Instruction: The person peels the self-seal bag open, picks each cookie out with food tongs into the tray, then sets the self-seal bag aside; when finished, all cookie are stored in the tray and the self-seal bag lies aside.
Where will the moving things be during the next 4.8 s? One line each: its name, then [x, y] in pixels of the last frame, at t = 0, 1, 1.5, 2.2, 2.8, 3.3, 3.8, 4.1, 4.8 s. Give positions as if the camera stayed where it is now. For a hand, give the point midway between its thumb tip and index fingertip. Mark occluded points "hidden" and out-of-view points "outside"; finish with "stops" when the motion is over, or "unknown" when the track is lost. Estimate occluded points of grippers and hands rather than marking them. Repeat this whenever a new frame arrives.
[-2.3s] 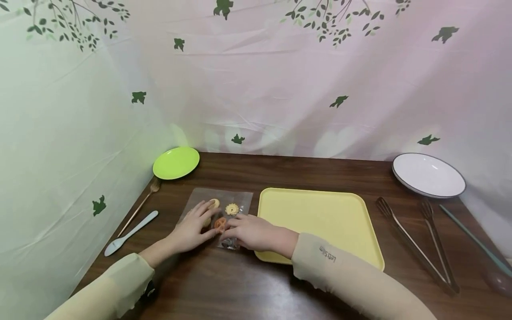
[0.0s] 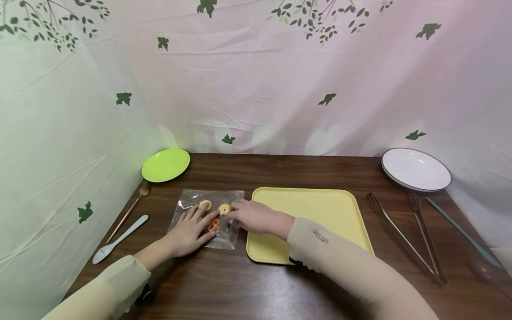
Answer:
right hand: [234, 225] [246, 219] [247, 216] [238, 204] [247, 200] [254, 204] [248, 234] stops

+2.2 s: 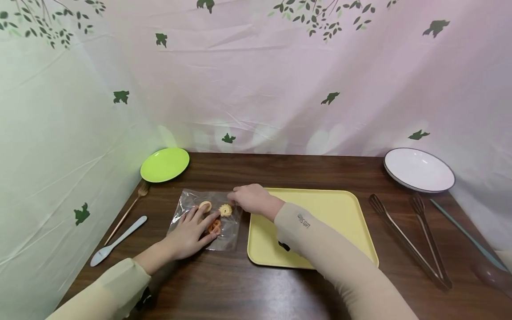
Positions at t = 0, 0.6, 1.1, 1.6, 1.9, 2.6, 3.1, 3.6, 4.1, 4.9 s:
left hand: [220, 226] [221, 225] [219, 225] [219, 224] [214, 217] [214, 222] [211, 217] stops
right hand: [239, 205] [247, 201] [255, 205] [249, 236] [249, 236] [250, 237] [249, 239] [269, 236] [364, 220] [426, 228]

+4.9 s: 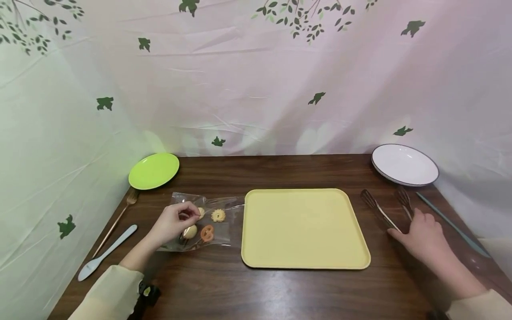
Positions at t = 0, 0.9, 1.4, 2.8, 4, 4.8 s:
metal food tongs: [406, 231] [310, 210] [275, 219] [267, 219] [259, 214] [290, 208]
flower-shaped cookie: [218, 215] [218, 215] [218, 215] [218, 215] [221, 213] [239, 217]
right hand: [412, 221] [315, 213] [277, 223] [268, 221] [258, 216] [291, 211]

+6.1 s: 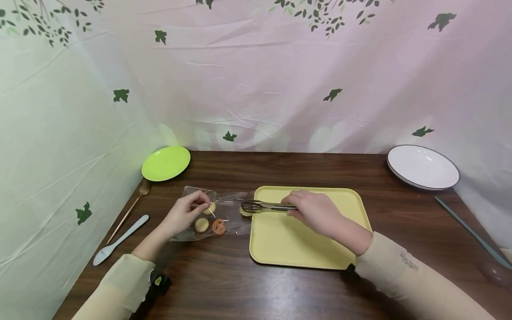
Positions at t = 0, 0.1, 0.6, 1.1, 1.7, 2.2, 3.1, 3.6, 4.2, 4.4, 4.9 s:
metal food tongs: [288, 208] [292, 207] [318, 206] [316, 207] [290, 212] [267, 218] [266, 219] [303, 209] [335, 207] [329, 205] [335, 209]
flower-shaped cookie: [246, 210] [248, 209] [274, 204] [277, 201] stops
brown pretzel-shaped cookie: [219, 227] [219, 227] [219, 227] [219, 227] [219, 227] [219, 227] [225, 224] [259, 207] [295, 198] [290, 197] [296, 199]
right hand: [289, 211] [293, 210] [320, 209] [319, 210] [292, 215] [268, 221] [266, 223] [303, 211] [339, 208] [335, 207] [340, 211]

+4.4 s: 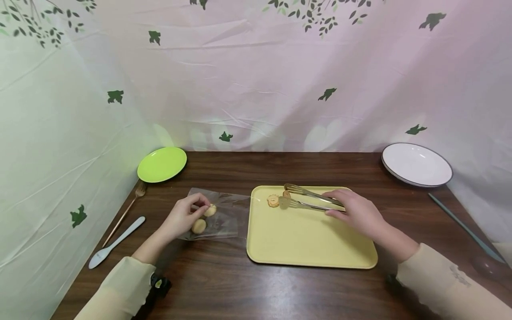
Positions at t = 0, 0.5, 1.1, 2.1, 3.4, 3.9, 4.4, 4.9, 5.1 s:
metal food tongs: [325, 204] [331, 207] [335, 209] [332, 209] [271, 214] [252, 209] [245, 207] [254, 209] [263, 210]
plain round cookie: [210, 210] [210, 210] [210, 210] [210, 210] [210, 210] [210, 210] [207, 209] [215, 211] [221, 213]
right hand: [330, 205] [336, 209] [340, 211] [336, 210] [269, 216] [250, 211] [242, 209] [253, 211] [262, 212]

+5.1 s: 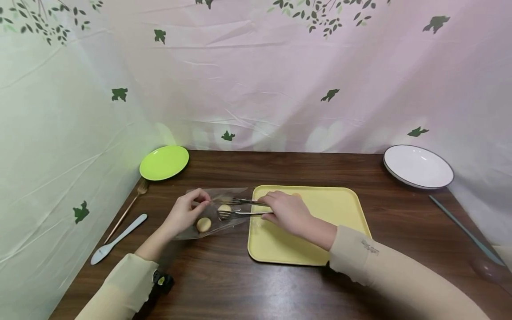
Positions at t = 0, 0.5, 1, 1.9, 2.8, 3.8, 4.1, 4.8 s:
metal food tongs: [265, 209] [307, 215] [320, 222] [274, 211] [244, 214] [244, 213] [252, 212] [297, 209]
plain round cookie: [224, 212] [264, 212] [278, 220] stops
plain round cookie: [203, 225] [203, 225] [203, 225] [203, 225] [203, 225] [208, 219] [214, 219] [254, 209]
right hand: [264, 211] [310, 217] [324, 223] [272, 213] [245, 216] [243, 214] [249, 214] [299, 211]

